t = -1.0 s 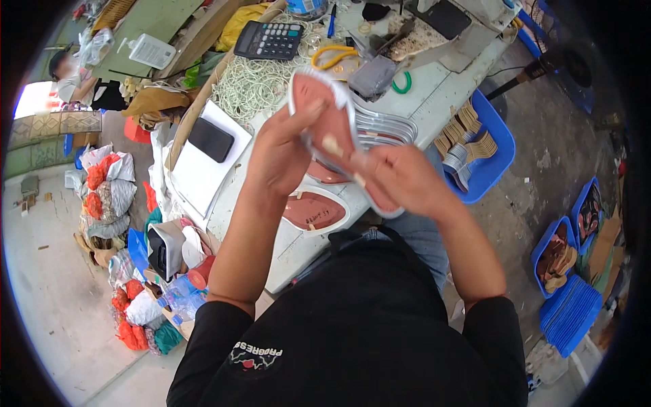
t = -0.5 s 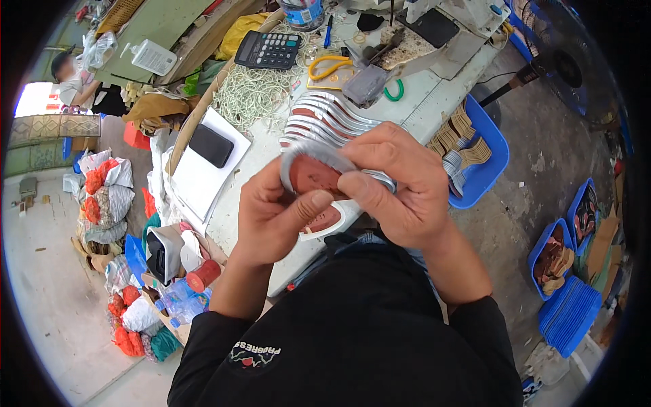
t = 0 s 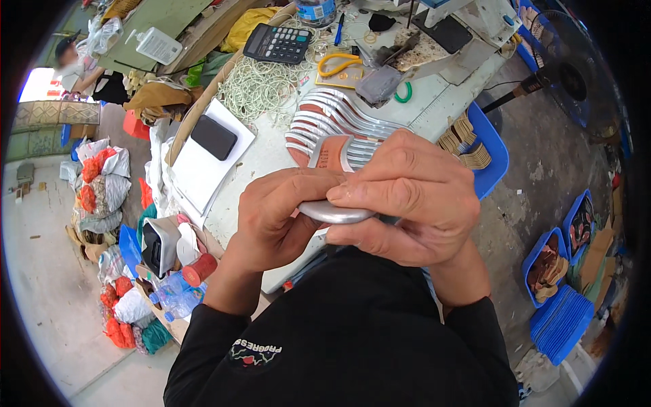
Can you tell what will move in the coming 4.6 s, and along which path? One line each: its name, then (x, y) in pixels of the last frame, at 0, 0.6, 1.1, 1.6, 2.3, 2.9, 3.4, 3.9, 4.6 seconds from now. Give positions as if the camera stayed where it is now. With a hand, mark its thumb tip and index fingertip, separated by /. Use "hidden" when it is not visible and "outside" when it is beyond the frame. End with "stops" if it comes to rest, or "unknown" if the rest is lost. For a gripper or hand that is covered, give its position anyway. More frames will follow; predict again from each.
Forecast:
reddish-brown insole with silver edging: (336, 212) (321, 177) (340, 180) (340, 180) (340, 180) (340, 180) (340, 180) (340, 180) hidden
reddish-brown insole with loose white edging and handwriting: (305, 209) (300, 209) (322, 211) (332, 179) (339, 161) (345, 176) (370, 97) (335, 79) (369, 130)
left hand: (335, 209)/(341, 186) (281, 225)/(284, 193) (316, 212)/(316, 181) (317, 191)/(310, 175) (343, 195)/(335, 175) (336, 195)/(345, 181) (358, 86)/(348, 75) (313, 70)/(313, 70) (359, 123)/(360, 118)
right hand: (329, 237)/(342, 194) (337, 191)/(340, 159) (332, 178)/(331, 179) (360, 182)/(361, 155) (374, 189)/(384, 196) (373, 175)/(366, 174) (412, 110)/(402, 104) (369, 78)/(394, 99) (384, 79)/(398, 101)

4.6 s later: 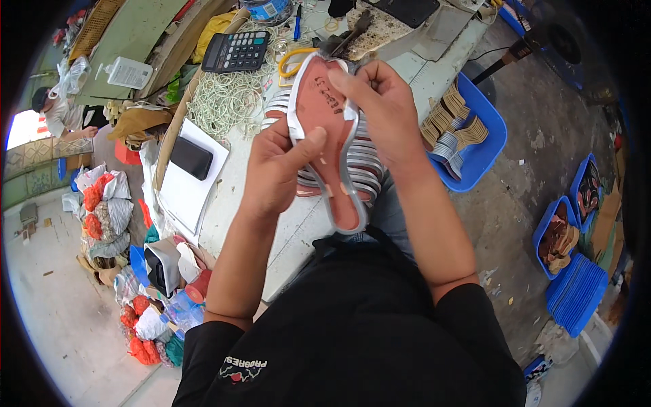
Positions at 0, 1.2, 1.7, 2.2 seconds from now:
stack of silver-edged insoles: (341, 158) (297, 170) (241, 227) (235, 209)
left hand: (317, 129)/(321, 121) (320, 210)/(315, 196) (247, 236)/(224, 233) (255, 240)/(202, 220)
right hand: (337, 74)/(360, 95) (324, 175)/(331, 141) (265, 248)/(257, 213) (251, 107)/(258, 100)

